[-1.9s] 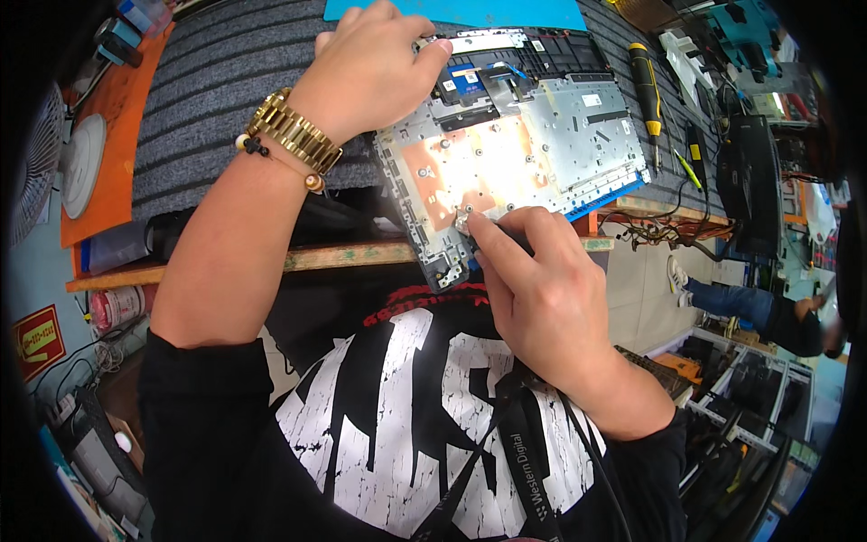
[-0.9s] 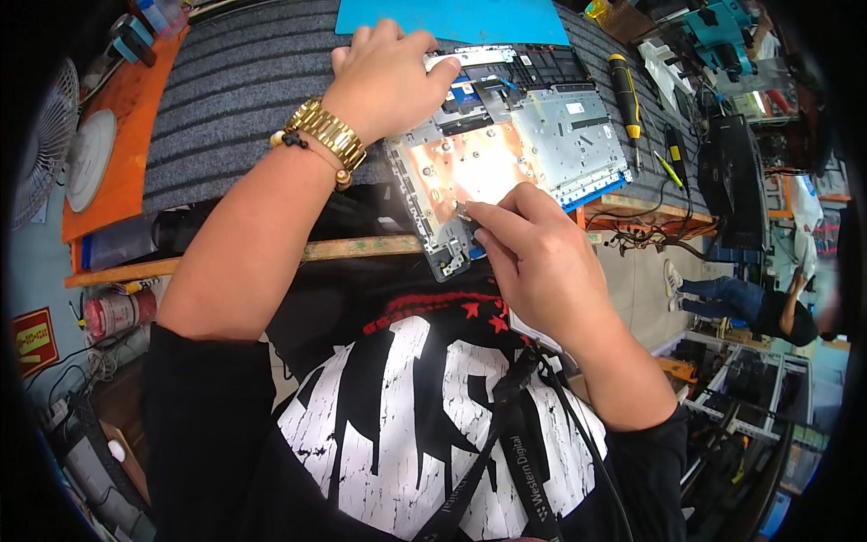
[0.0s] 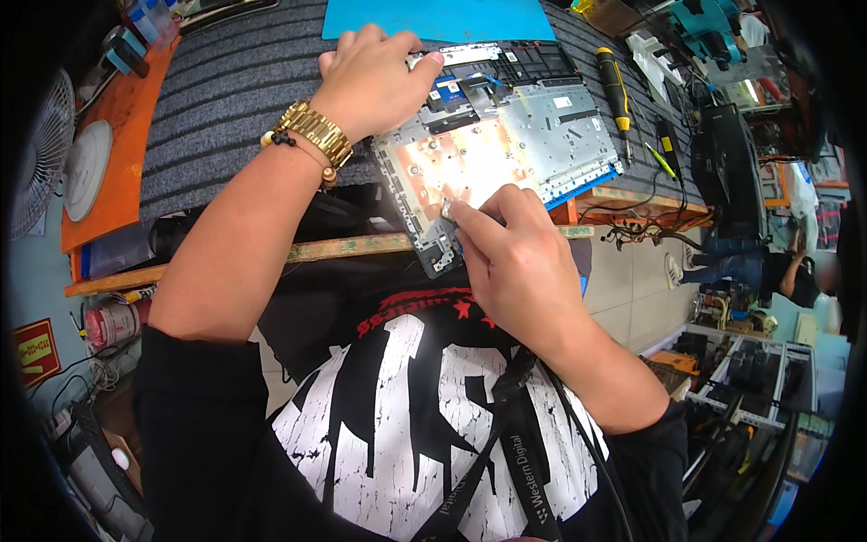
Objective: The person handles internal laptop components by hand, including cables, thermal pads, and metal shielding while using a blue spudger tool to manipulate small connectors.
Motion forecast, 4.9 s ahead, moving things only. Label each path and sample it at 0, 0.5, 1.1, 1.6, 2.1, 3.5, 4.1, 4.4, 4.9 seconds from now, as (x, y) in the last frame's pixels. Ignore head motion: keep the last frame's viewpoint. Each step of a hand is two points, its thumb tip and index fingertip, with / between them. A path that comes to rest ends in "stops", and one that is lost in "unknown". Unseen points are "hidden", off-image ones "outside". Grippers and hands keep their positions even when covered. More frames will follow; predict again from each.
blue and black blade tool: (507, 240) (522, 216) (527, 175) (545, 185) (547, 169) (473, 175) (475, 169) (460, 174) (455, 178)
left hand: (435, 63)/(412, 50) (438, 63)/(410, 52) (432, 57)/(412, 51) (424, 35)/(400, 57) (415, 30)/(387, 58) (350, 141)/(372, 61) (360, 150)/(376, 64) (361, 149)/(374, 65) (367, 146)/(369, 66)
right hand: (472, 241)/(457, 209) (483, 220)/(457, 200) (498, 208)/(453, 196) (518, 192)/(494, 165) (502, 164)/(509, 156) (437, 181)/(424, 155) (449, 180)/(432, 152) (433, 183)/(415, 154) (428, 183)/(405, 159)

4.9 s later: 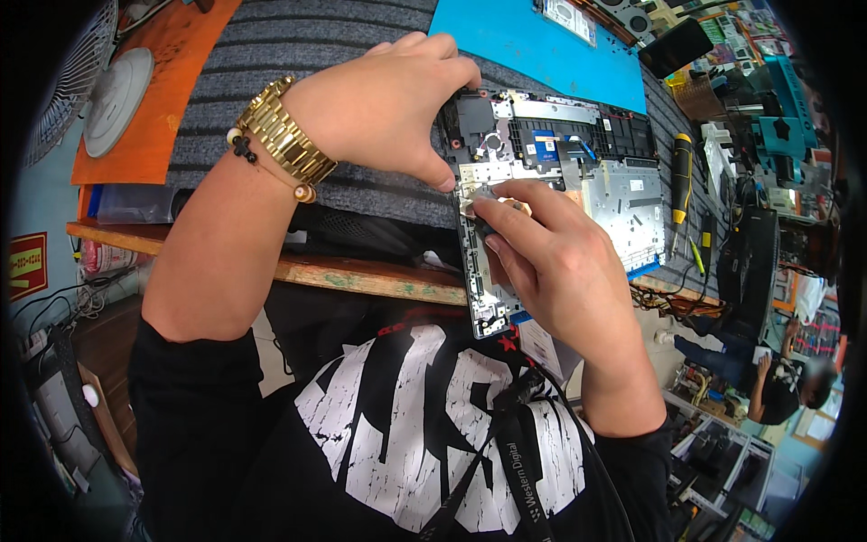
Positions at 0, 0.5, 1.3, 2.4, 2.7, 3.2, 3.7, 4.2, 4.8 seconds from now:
blue and black blade tool: (526, 245) (524, 248) (530, 239) (539, 234) (541, 233) (542, 234) (544, 227) (556, 168) (562, 206)
right hand: (497, 239)/(483, 208) (495, 240)/(478, 205) (486, 233)/(478, 210) (497, 227)/(483, 202) (497, 224)/(483, 199) (493, 225)/(475, 197) (494, 225)/(473, 196) (511, 201)/(476, 183) (539, 229)/(517, 190)

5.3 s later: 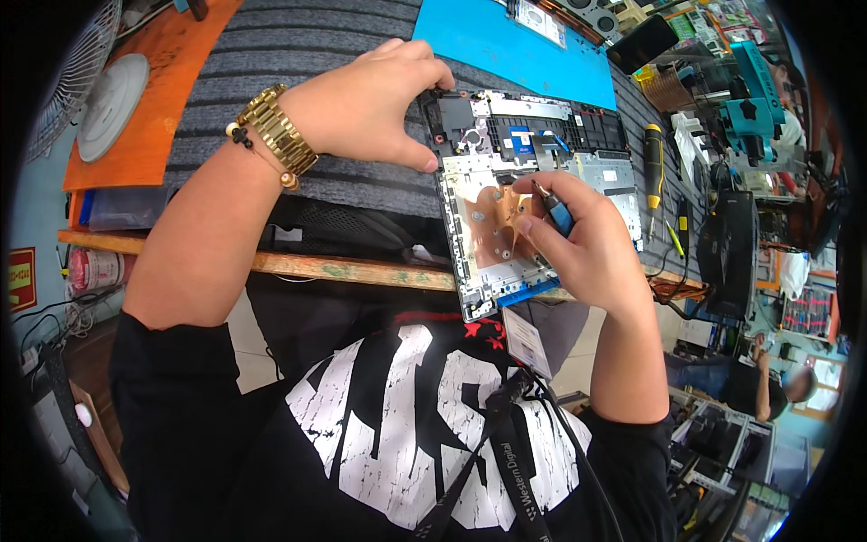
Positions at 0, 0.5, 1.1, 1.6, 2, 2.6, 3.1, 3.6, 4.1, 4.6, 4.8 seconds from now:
blue and black blade tool: (559, 217) (576, 209) (514, 244) (509, 243) (515, 241) (523, 240) (517, 238) (518, 241) (514, 241) (512, 226) (512, 227)
right hand: (524, 216)/(521, 193) (534, 202)/(546, 191) (483, 241)/(470, 203) (481, 239)/(467, 205) (481, 240)/(465, 209) (479, 235)/(466, 211) (485, 233)/(474, 218) (480, 237)/(462, 209) (478, 228)/(462, 205) (477, 232)/(454, 198) (480, 225)/(453, 192)

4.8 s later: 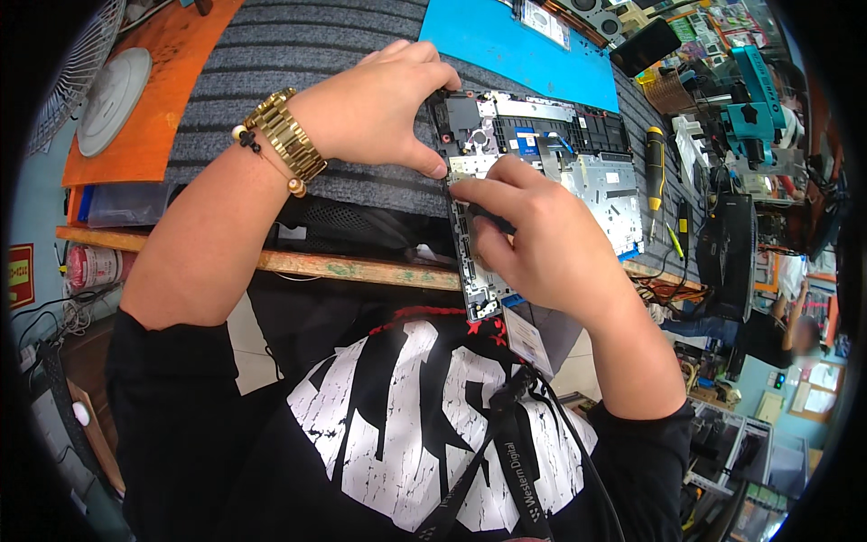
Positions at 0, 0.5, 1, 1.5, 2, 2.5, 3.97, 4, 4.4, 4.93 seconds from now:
blue and black blade tool: (519, 228) (580, 226) (540, 244) (519, 256) (517, 259) (526, 258) (541, 215) (541, 218) (550, 227) (579, 221)
right hand: (486, 225)/(461, 193) (554, 222)/(539, 199) (521, 247)/(508, 211) (493, 250)/(483, 225) (491, 250)/(479, 220) (484, 253)/(472, 224) (490, 237)/(469, 217) (486, 237)/(468, 217) (525, 227)/(490, 198) (549, 218)/(548, 202)

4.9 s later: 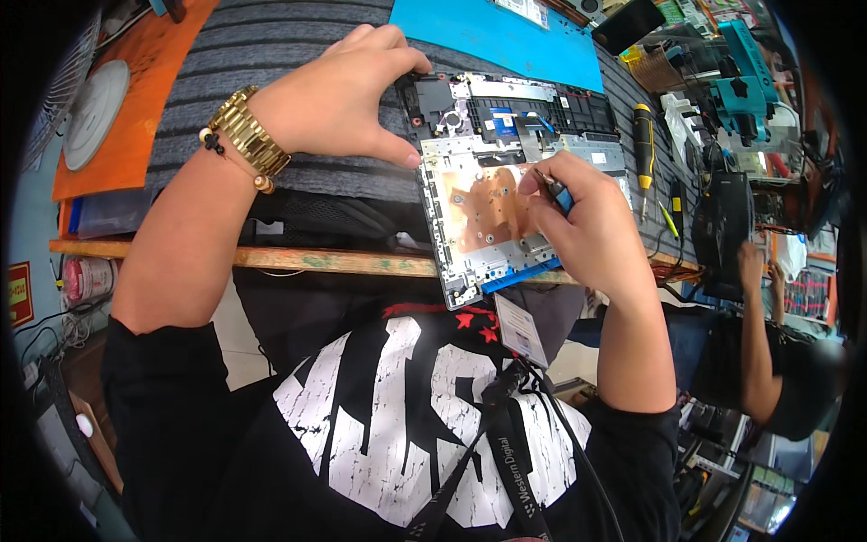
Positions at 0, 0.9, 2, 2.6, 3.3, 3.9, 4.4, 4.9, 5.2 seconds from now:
blue and black blade tool: (564, 201) (547, 238) (507, 253) (507, 249) (573, 218) (593, 209) (512, 279) stops
right hand: (532, 198)/(530, 182) (523, 242)/(513, 207) (472, 252)/(448, 222) (471, 250)/(445, 218) (551, 218)/(540, 177) (557, 207)/(566, 201) (493, 279)/(468, 244) (488, 276)/(461, 244) (488, 273)/(462, 246)

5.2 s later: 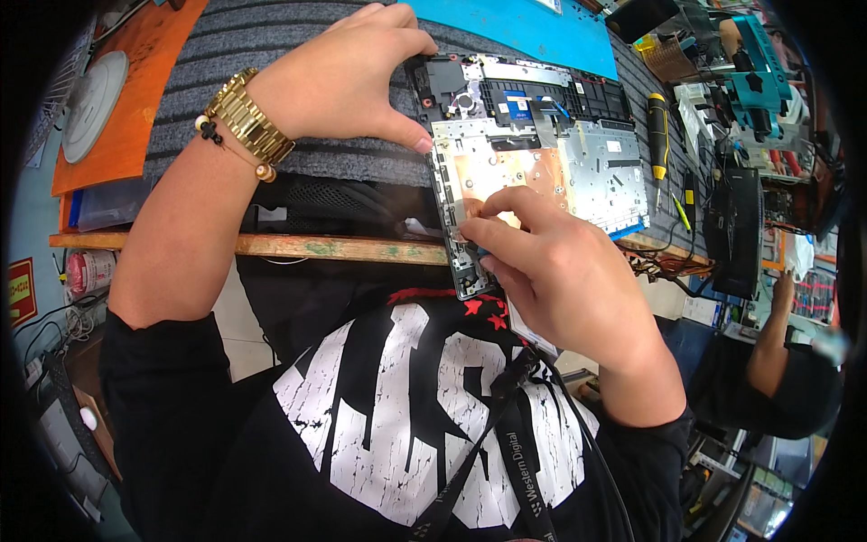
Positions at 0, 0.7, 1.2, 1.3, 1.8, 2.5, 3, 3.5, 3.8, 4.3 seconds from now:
blue and black blade tool: (518, 263) (526, 253) (519, 256) (519, 253) (523, 261) (604, 216) (616, 210) (608, 224) (613, 218) (596, 216)
right hand: (497, 261)/(469, 232) (489, 262)/(461, 230) (491, 252)/(466, 223) (489, 245)/(464, 218) (498, 253)/(458, 221) (570, 217)/(569, 201) (576, 203)/(582, 202) (571, 203)/(573, 202) (576, 196)/(576, 198) (578, 211)/(581, 178)

